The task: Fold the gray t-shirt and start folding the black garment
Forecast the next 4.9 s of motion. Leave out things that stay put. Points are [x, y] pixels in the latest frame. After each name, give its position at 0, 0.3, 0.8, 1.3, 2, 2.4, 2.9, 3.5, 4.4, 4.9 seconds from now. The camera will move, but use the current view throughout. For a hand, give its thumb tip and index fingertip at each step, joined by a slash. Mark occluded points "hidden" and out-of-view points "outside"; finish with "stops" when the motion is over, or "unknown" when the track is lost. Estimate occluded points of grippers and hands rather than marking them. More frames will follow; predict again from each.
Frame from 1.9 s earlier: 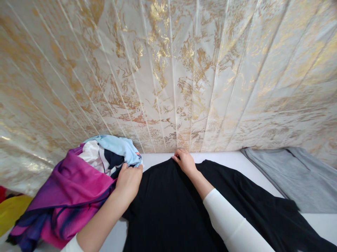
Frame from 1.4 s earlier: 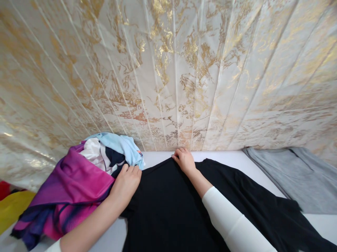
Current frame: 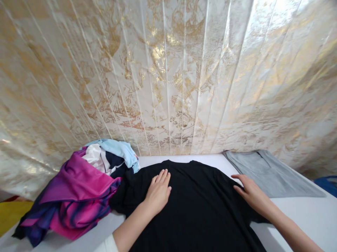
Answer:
black t-shirt: [187, 224] [188, 215] [185, 216] [185, 217] [184, 219] [180, 220] [181, 219] [184, 219] [193, 230] [191, 234]
left hand: [169, 186]/[170, 174] [192, 180]/[187, 168] [192, 183]/[184, 168] [217, 181]/[214, 171] unknown
right hand: [233, 184]/[229, 177] [216, 168]/[217, 168] [212, 164]/[211, 164] [239, 184]/[237, 185] [254, 191]/[249, 189] [264, 194]/[251, 192] [269, 175]/[266, 175] [230, 187]/[227, 178] [214, 217]/[206, 194] [216, 220]/[210, 201]

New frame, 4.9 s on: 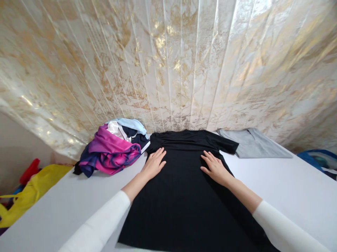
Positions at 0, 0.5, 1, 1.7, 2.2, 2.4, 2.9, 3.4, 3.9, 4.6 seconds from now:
black t-shirt: [184, 175] [186, 178] [187, 178] [187, 175] [187, 176] [187, 176] [185, 161] stops
left hand: [165, 161]/[167, 154] [158, 248]/[159, 249] [158, 211]/[161, 213] [125, 228]/[143, 222] [129, 236]/[143, 224] [122, 233]/[143, 225] [150, 161]/[150, 163] [145, 168]/[155, 162] [157, 167]/[159, 164] [159, 163]/[160, 161]
right hand: [202, 167]/[200, 158] outside/[201, 248] [206, 215]/[199, 219] [256, 229]/[248, 216] [268, 229]/[260, 221] [255, 208]/[250, 204] [222, 154]/[222, 155] [208, 168]/[205, 168] [201, 165]/[202, 166] [203, 162]/[203, 163]

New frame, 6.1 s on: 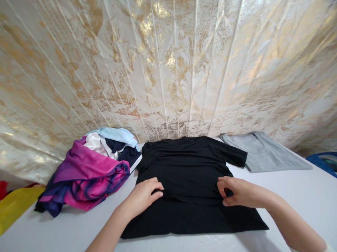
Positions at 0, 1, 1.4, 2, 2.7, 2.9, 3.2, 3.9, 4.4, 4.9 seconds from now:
left hand: [160, 194]/[163, 194] [184, 196]/[184, 195] [184, 192]/[184, 192] [183, 197]/[197, 194] [194, 201]/[197, 198] [195, 202]/[196, 201] [195, 201]/[196, 202] [196, 195]/[195, 201] [173, 194]/[169, 198] [147, 204]/[146, 203]
right hand: [227, 203]/[225, 199] [223, 195]/[224, 194] [221, 195]/[228, 198] [232, 197]/[226, 187] [262, 217]/[236, 207] [254, 216]/[236, 203] [239, 202]/[234, 203] [219, 198]/[214, 194] [217, 187]/[214, 190] [221, 194]/[219, 196]

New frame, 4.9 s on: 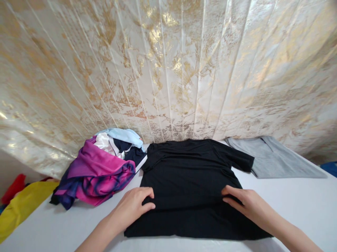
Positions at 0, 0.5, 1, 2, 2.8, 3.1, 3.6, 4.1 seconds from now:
black t-shirt: [190, 183] [187, 151] [185, 177] [186, 185] stops
left hand: [152, 203]/[151, 202] [149, 162]/[149, 161] [150, 203]/[156, 204] [154, 179]/[154, 182] [155, 173]/[155, 176] [155, 173]/[155, 176] [152, 171]/[152, 175] [152, 171]/[152, 173]
right hand: [226, 198]/[223, 199] [227, 153]/[223, 153] [226, 199]/[222, 200] [197, 172]/[193, 166] [177, 174]/[177, 174] [174, 172]/[174, 174] [176, 172]/[176, 174] [172, 173]/[172, 175]

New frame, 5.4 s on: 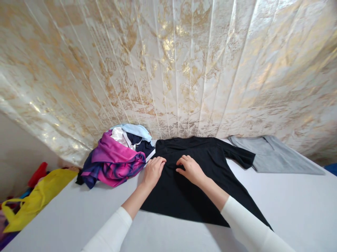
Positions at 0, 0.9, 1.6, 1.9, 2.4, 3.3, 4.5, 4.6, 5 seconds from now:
left hand: [164, 162]/[165, 164] [161, 193]/[163, 190] [155, 197]/[157, 199] [154, 199]/[156, 201] [152, 201]/[157, 198] [161, 213]/[167, 207] [211, 251]/[209, 211] outside/[212, 214] [192, 236]/[196, 206]
right hand: [179, 169]/[179, 167] [173, 170]/[170, 168] [179, 203]/[178, 205] [177, 196]/[178, 201] [179, 195]/[178, 201] [234, 207]/[228, 204] [222, 196]/[218, 179] [225, 199]/[220, 179] [223, 210]/[218, 186]

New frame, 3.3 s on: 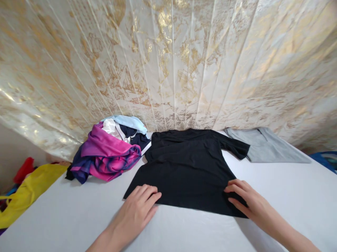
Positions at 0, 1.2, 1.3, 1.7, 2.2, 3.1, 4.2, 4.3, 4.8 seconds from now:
black t-shirt: [185, 169] [187, 168] [186, 169] [186, 169] [189, 170] [188, 169] [189, 168] [189, 169] [192, 178]
left hand: [158, 205]/[164, 199] [208, 238]/[205, 201] [210, 243]/[208, 204] [189, 226]/[193, 197] [142, 206]/[149, 204] [135, 191]/[131, 190] [135, 207]/[144, 201] [138, 206]/[149, 198] [134, 223]/[148, 221]
right hand: [229, 196]/[224, 193] [218, 186]/[215, 169] [220, 188]/[216, 170] [219, 199]/[215, 177] [169, 172]/[165, 165] [162, 161]/[161, 162] [201, 202]/[191, 197] [218, 206]/[206, 200] [252, 229]/[236, 228]

